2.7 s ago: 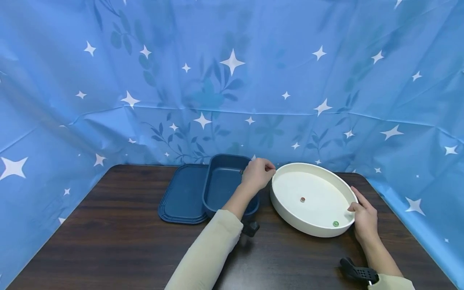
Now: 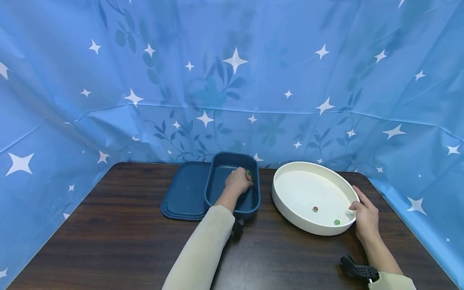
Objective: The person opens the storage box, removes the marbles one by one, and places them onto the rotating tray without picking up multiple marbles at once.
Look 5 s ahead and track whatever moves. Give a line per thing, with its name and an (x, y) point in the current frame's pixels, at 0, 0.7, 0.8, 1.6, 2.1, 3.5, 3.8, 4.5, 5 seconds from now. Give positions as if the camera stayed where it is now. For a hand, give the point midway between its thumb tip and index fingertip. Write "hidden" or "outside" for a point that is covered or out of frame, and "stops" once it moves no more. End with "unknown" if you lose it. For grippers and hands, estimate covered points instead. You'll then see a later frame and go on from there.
pale blue glass marble: hidden (257, 171) (259, 174) (295, 182) (303, 189) hidden (304, 197) stops
left hand: (255, 184) (262, 174) (264, 174) (299, 183) (307, 190) (309, 195) (304, 184) (264, 172) (256, 178)

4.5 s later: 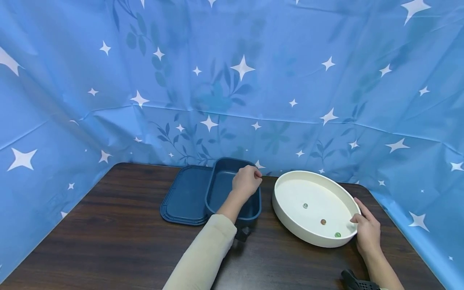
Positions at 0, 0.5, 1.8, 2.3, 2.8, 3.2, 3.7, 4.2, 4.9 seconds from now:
yellow-green glass marble: hidden hidden hidden hidden (258, 178) (268, 176) (288, 185) (297, 191) hidden
left hand: (266, 178) (257, 185) (256, 193) (256, 189) (262, 179) (273, 176) (292, 185) (301, 191) (306, 201)

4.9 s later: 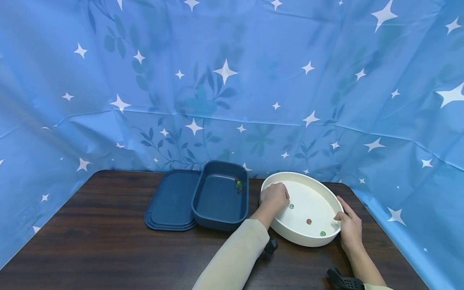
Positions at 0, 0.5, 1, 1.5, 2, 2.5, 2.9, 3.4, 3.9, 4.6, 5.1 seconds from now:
left hand: (292, 202) (291, 204) (292, 204) (293, 195) (275, 181) (252, 175) (243, 183) (244, 189) (243, 193) (243, 193) (251, 182)

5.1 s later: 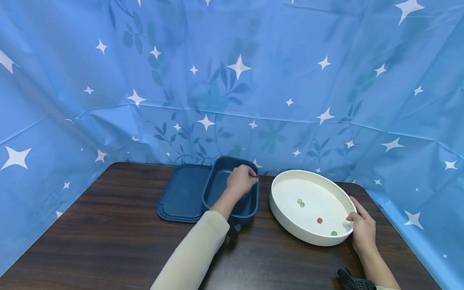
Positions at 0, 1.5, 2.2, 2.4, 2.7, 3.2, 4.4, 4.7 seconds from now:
red and green swirled marble: (257, 179) (300, 196) hidden hidden hidden (319, 222) stops
left hand: (262, 179) (302, 198) (301, 206) (302, 205) (304, 200) (289, 182) (255, 183) (254, 188)

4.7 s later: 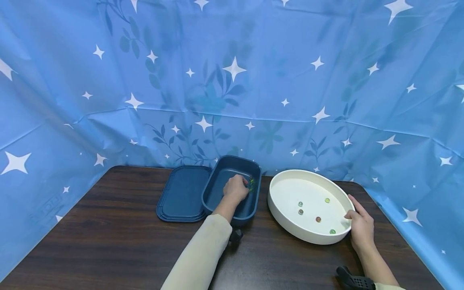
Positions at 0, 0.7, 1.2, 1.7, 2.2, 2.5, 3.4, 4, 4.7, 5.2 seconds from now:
pale teal glass marble: hidden hidden hidden hidden hidden hidden (280, 185) (294, 194) (297, 202) (299, 207)
left hand: (252, 188) (254, 193) (254, 191) (257, 192) (258, 192) (255, 190) (286, 186) (298, 196) (300, 205) (301, 195)

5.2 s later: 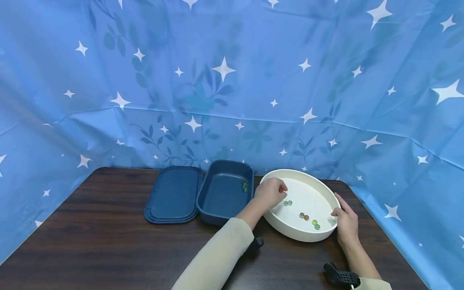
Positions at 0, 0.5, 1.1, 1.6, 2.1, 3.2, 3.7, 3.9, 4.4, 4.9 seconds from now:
greenish glass marble: hidden hidden hidden hidden hidden (246, 187) (259, 179) (267, 180) (284, 187) (284, 195)
left hand: (290, 194) (266, 181) (252, 183) (250, 191) (251, 191) (251, 188) (264, 179) (272, 181) (288, 188) (287, 196)

